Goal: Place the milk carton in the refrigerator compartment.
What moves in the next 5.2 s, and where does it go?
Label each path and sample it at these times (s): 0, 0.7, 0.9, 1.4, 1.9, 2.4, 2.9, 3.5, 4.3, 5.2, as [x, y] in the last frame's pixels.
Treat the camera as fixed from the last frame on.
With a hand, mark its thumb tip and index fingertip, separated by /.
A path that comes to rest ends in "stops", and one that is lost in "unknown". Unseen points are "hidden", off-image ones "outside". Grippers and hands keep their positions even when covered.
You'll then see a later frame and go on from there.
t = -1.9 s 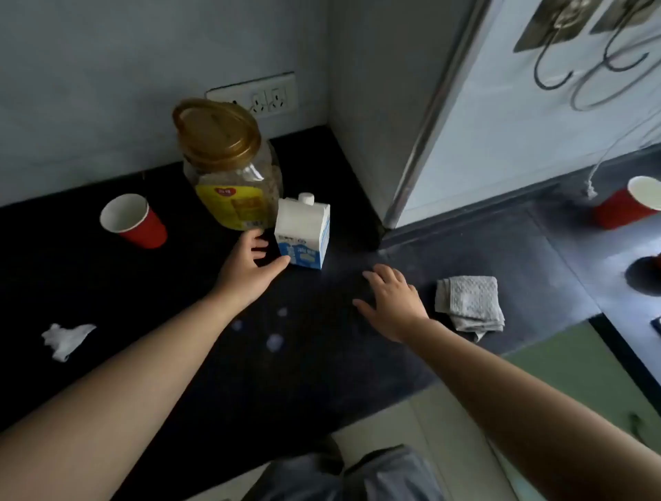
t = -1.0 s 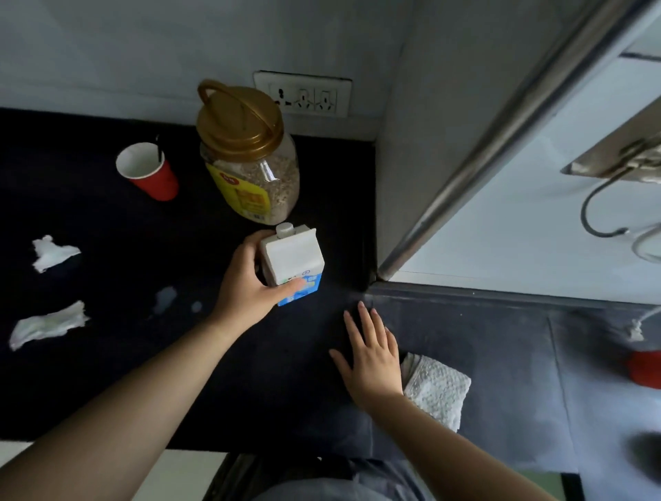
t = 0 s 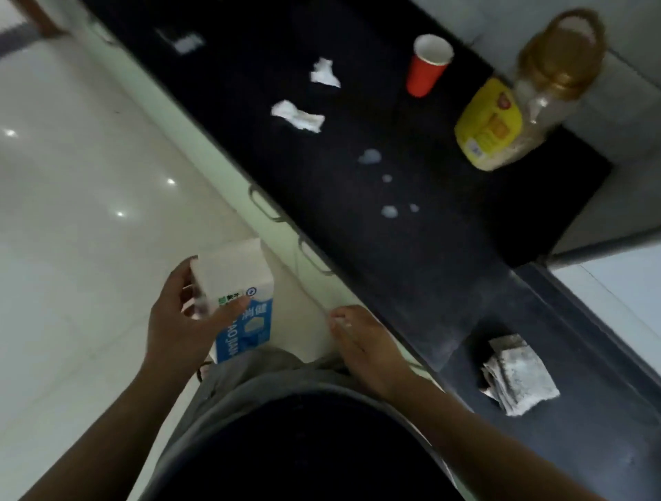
white and blue milk carton: [237, 297] outside outside outside outside hidden hidden hidden hidden hidden
left hand: [247, 302]/[207, 258] outside outside outside outside unknown
right hand: [331, 319]/[328, 317] outside outside outside outside unknown

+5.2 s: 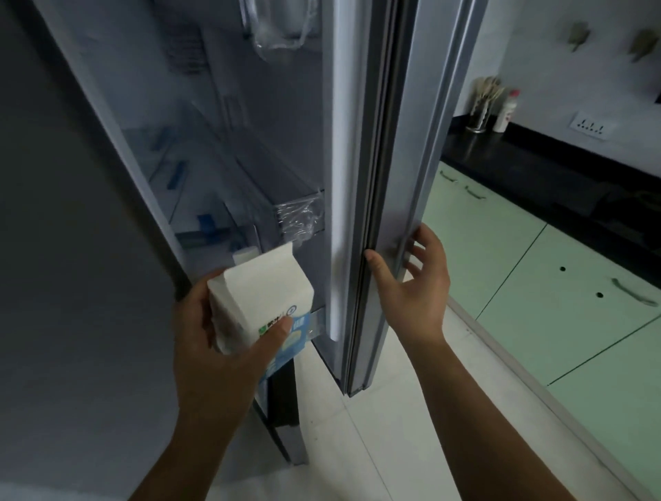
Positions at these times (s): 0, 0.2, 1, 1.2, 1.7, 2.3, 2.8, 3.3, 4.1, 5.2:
white and blue milk carton: [263, 308] [311, 288] [415, 192] [428, 174] [433, 165] [406, 297] [266, 246] [186, 149] [30, 163] [76, 123]
grey upper refrigerator door: [346, 176] [347, 163] [356, 134] [350, 123] [362, 117] [301, 203] stops
left hand: [298, 328]/[237, 277] [330, 309]/[286, 260] [429, 203]/[393, 172] [440, 183]/[406, 156] [445, 169]/[409, 152] [424, 281]/[376, 300] [283, 239]/[229, 250] [199, 151]/[137, 142] [46, 155]/outside [153, 97]/[105, 74]
right hand: [369, 251]/[411, 220] [423, 225]/[457, 196] [464, 167]/[483, 147] [461, 154]/[478, 137] [469, 151]/[464, 143] [423, 242]/[403, 251] [263, 189]/[245, 191] [140, 147]/[124, 141] [123, 174]/[113, 171] [227, 78]/[216, 67]

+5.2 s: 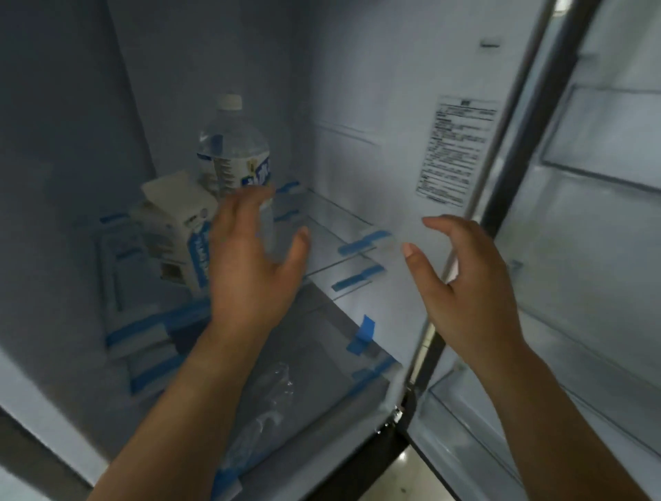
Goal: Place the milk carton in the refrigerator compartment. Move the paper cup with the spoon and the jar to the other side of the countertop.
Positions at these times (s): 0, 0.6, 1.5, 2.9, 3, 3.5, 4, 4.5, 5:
grey upper refrigerator door: [578, 258] [578, 258] hidden outside outside [147, 354] [146, 425] stops
left hand: [300, 229]/[273, 192] [656, 447]/outside outside outside outside outside outside unknown
right hand: [407, 246]/[421, 221] outside unknown

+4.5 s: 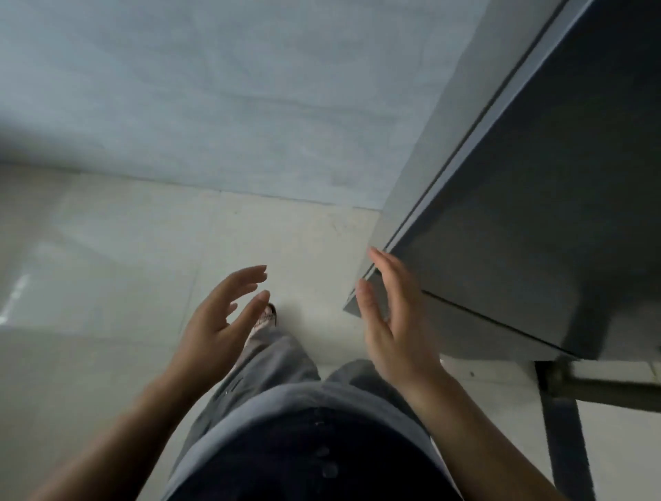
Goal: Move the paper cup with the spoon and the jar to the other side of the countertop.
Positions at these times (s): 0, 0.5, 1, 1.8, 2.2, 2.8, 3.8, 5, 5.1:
left hand: [269, 294]/[272, 273] outside outside outside unknown
right hand: [359, 280]/[366, 246] [122, 432]/[140, 382] outside outside unknown

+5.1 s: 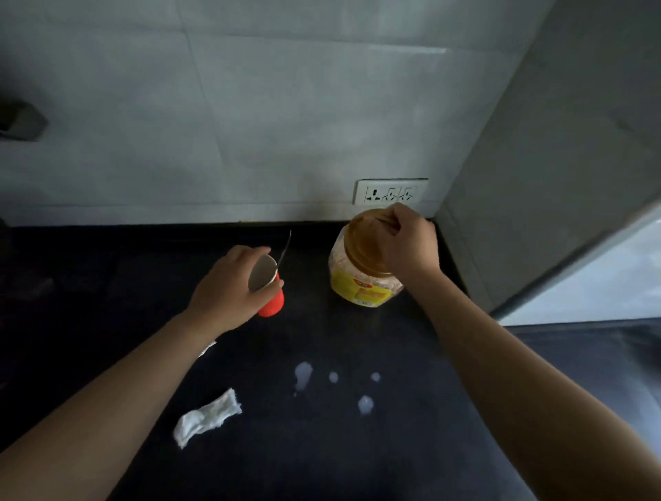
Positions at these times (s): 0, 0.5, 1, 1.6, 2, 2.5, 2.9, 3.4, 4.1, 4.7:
oat jar with gold lid and yellow label: [369, 259] [405, 492] outside outside outside hidden hidden hidden hidden outside
red paper cup: [266, 285] [255, 494] outside hidden hidden hidden hidden hidden hidden outside
long metal spoon: [282, 255] [285, 439] outside hidden hidden hidden hidden hidden hidden outside
left hand: [278, 282]/[268, 248] outside/[280, 424] outside unknown
right hand: [370, 218]/[379, 226] outside outside unknown

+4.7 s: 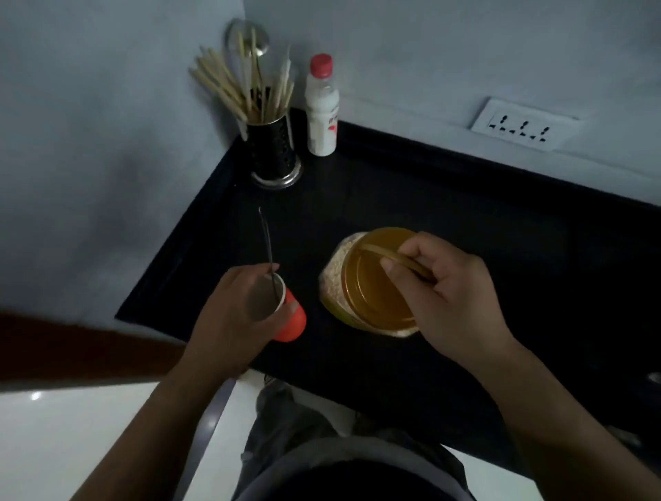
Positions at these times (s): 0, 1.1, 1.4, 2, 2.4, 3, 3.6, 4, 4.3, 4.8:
oat jar with gold lid and yellow label: [374, 283] [369, 117] stops
red paper cup: [278, 308] [292, 184] [314, 173] [331, 169] [323, 168] stops
long metal spoon: [270, 253] [299, 134] [297, 125] [354, 150] [349, 154] [347, 152] [321, 89] [284, 71] [291, 104] [285, 100]
left hand: [292, 310]/[277, 267] [301, 182]/[302, 152] [327, 172]/[330, 150] [342, 178]/[342, 152] [317, 185]/[320, 148] [281, 225]/[287, 205] stops
right hand: [386, 262]/[390, 277] [383, 62]/[382, 58] [378, 162]/[406, 135] [363, 234]/[389, 208] [362, 203]/[382, 182] [342, 150]/[345, 152] [324, 71]/[321, 73] [283, 52]/[286, 56] [283, 105]/[287, 107] [324, 165]/[322, 172]

